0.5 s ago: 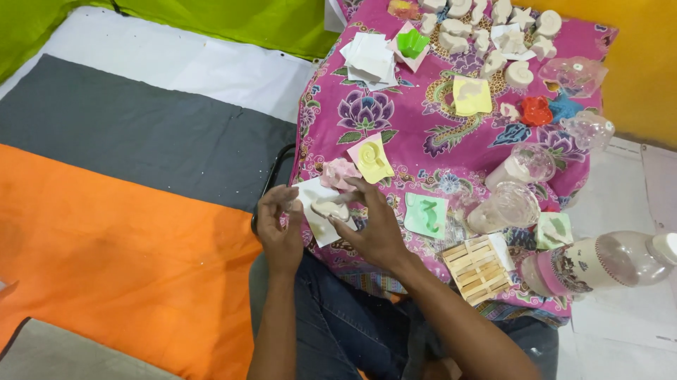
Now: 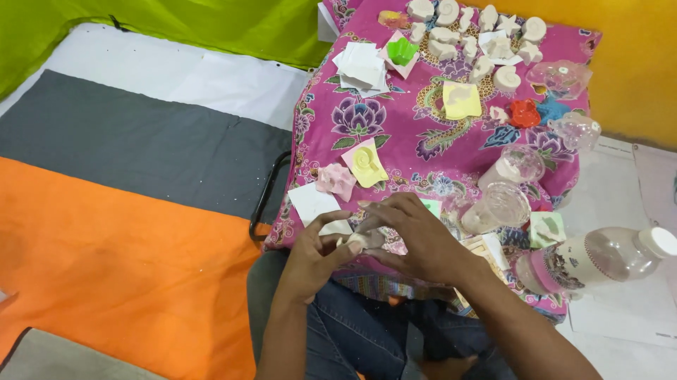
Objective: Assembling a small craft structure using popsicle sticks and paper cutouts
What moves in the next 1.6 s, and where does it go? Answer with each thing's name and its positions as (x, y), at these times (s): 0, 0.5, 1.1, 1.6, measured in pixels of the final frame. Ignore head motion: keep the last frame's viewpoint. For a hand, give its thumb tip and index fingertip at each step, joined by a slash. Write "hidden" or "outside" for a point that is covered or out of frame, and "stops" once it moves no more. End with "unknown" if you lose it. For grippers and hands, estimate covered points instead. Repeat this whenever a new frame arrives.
small white plaster figure: (363, 241) (381, 222) (396, 210) (406, 184)
left hand: (360, 245)/(350, 214) (383, 233)/(366, 207) (398, 223)/(380, 205) (412, 222)/(382, 192)
right hand: (372, 248)/(363, 207) (397, 234)/(411, 182) (406, 214)/(416, 176) (419, 179)/(428, 149)

